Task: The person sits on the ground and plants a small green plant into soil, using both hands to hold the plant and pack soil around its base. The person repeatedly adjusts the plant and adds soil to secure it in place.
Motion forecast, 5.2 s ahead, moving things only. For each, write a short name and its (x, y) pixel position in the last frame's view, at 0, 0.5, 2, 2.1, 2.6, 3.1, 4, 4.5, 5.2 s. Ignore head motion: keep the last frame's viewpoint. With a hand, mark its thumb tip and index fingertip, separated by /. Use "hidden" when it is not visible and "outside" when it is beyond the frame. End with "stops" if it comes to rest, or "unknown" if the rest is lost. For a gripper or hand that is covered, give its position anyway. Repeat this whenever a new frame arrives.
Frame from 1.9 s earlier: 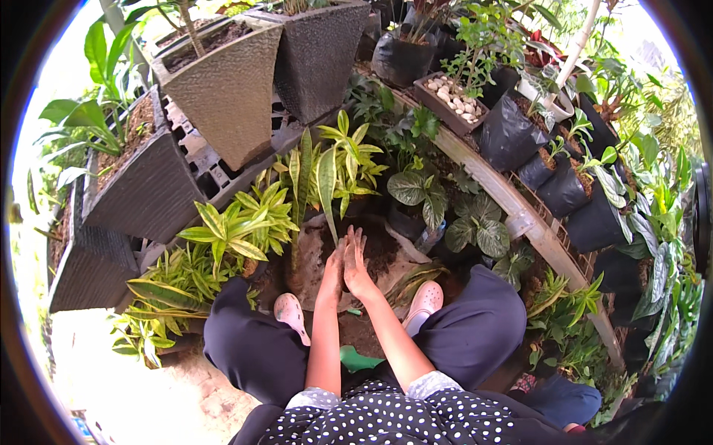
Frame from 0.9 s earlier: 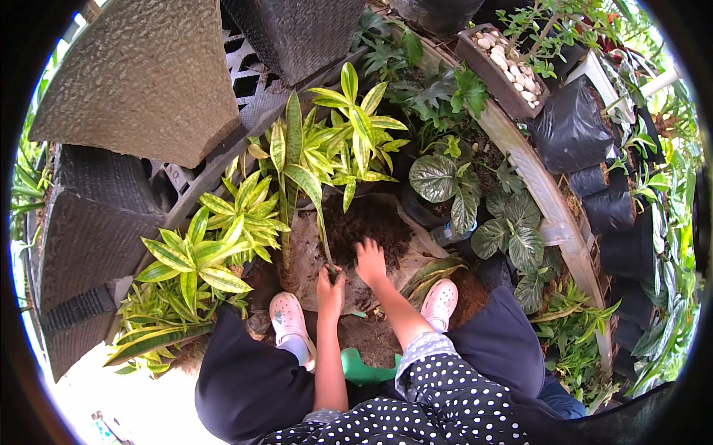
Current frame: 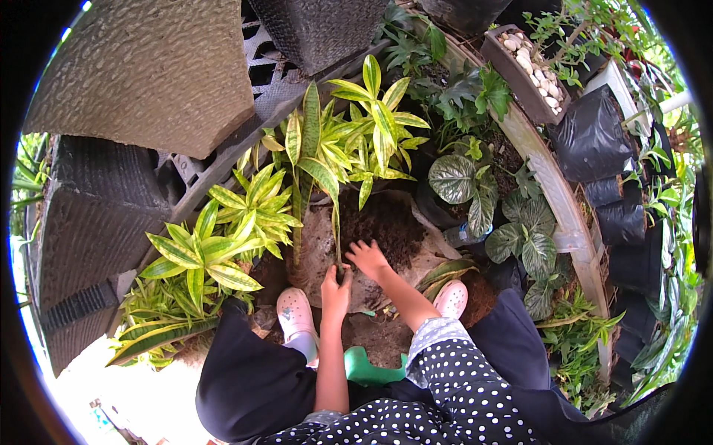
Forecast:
snake plant cutting with soil-covered base: (338, 235) (342, 235) (337, 227) (339, 228) (373, 258) (297, 392) (229, 365) (203, 358) (265, 229)
clump of dark soil: hidden (382, 238) (372, 250) (376, 246) (401, 248) (427, 260) (368, 272) (354, 278) (423, 287)
left hand: (347, 270)/(345, 269) (359, 272)/(358, 270) (356, 268)/(357, 265) (361, 270)/(360, 267) (392, 312)/(395, 304) (327, 402)/(336, 385) (283, 387)/(290, 375) (270, 385)/(276, 371) (304, 290)/(310, 279)
right hand: (358, 261)/(349, 253) (384, 228)/(378, 223) (372, 232)/(366, 229) (378, 229)/(370, 229) (399, 243)/(399, 217) (410, 254)/(411, 242) (351, 273)/(348, 260) (331, 267)/(327, 260) (415, 270)/(408, 259)

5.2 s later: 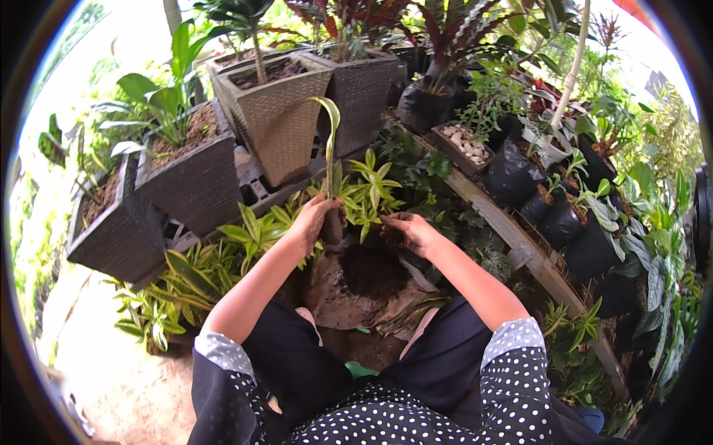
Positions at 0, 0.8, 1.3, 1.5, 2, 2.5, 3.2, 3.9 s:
snake plant cutting with soil-covered base: (331, 172) (344, 178) stops
clump of dark soil: (391, 235) (404, 233) (394, 223) (393, 221) (386, 217) stops
right hand: (384, 218)/(382, 221) (399, 220)/(393, 219) (392, 215)/(386, 212) (390, 217)/(384, 212) (388, 213)/(379, 208) (388, 209)/(384, 205) (390, 210)/(384, 206) (393, 216)/(382, 203)

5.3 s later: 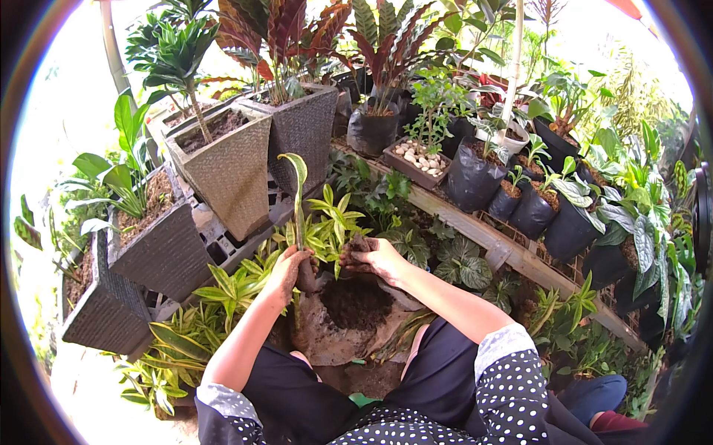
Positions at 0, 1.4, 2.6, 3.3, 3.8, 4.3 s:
right hand: (350, 255)/(345, 247) (350, 253)/(347, 250) (349, 241)/(342, 237) (357, 231)/(347, 232) (345, 242)/(340, 239) (341, 249)/(336, 249)

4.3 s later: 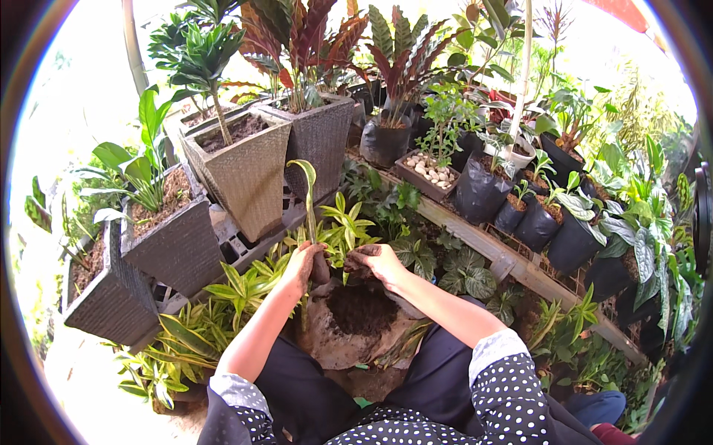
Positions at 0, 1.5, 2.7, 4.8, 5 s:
clump of dark soil: (359, 265) (362, 256) (355, 249) (363, 257) (363, 256)
left hand: (323, 245)/(324, 248) (321, 245)/(322, 247) (323, 247)/(324, 248) (311, 233)/(325, 243) (310, 234)/(325, 243)

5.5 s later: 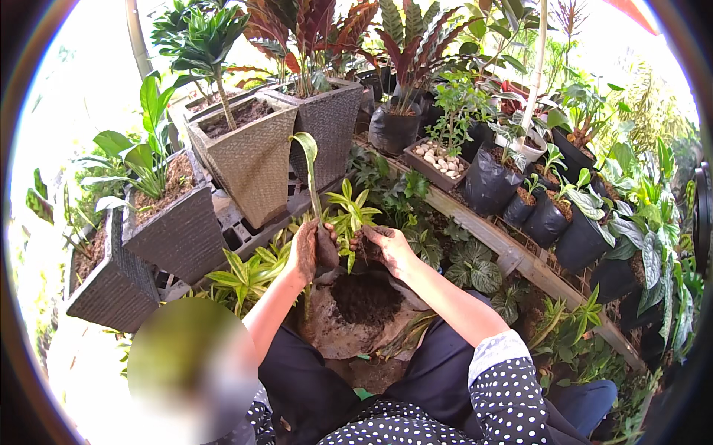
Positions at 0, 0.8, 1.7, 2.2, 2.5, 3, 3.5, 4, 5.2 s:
snake plant cutting with soil-covered base: (315, 201) (321, 201) (347, 268) (333, 276) (329, 279) (329, 284) (334, 283) (340, 280) (345, 266)
clump of dark soil: (370, 245) (394, 237) (408, 303) hidden hidden hidden hidden hidden hidden
left hand: (314, 218)/(328, 228) (322, 220)/(337, 226) (355, 289)/(369, 283) (341, 296)/(359, 287) (323, 296)/(356, 286) (328, 297)/(362, 291) (336, 300)/(358, 306) (344, 297)/(367, 304) (348, 284)/(367, 282)
right hand: (368, 227)/(358, 229) (399, 228)/(388, 222) (417, 291)/(408, 283) (353, 321)/(351, 300) (350, 321)/(351, 299) (345, 322)/(343, 302) (360, 323)/(355, 311) (366, 318)/(361, 308) (358, 314)/(360, 293)

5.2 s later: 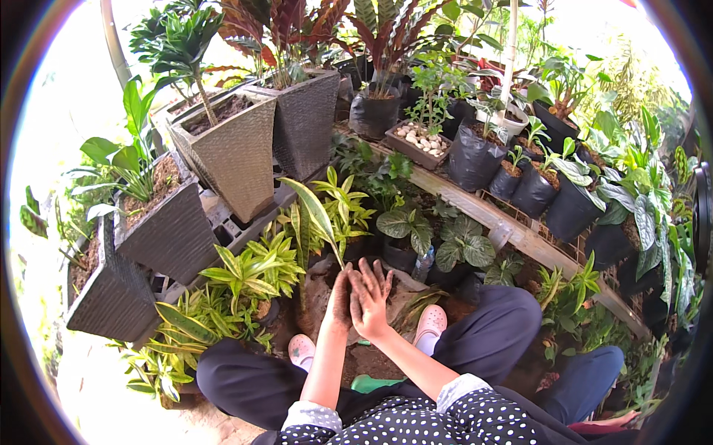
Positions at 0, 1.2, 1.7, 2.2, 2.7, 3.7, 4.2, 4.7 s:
snake plant cutting with soil-covered base: (335, 248) (330, 245) (339, 248) (327, 258) (324, 259) (345, 253) (408, 246) (439, 250)
left hand: (340, 266)/(359, 263) (350, 266)/(358, 262) (351, 279)/(365, 277) (327, 276)/(348, 289) (332, 280)/(347, 290) (355, 272)/(365, 283) (410, 269)/(422, 279) (436, 270)/(446, 278)
right hand: (352, 294)/(352, 272) (353, 306)/(362, 278) (365, 301)/(377, 278) (352, 322)/(353, 288) (356, 326)/(349, 291) (362, 317)/(361, 295) (418, 287)/(420, 265) (435, 286)/(449, 260)

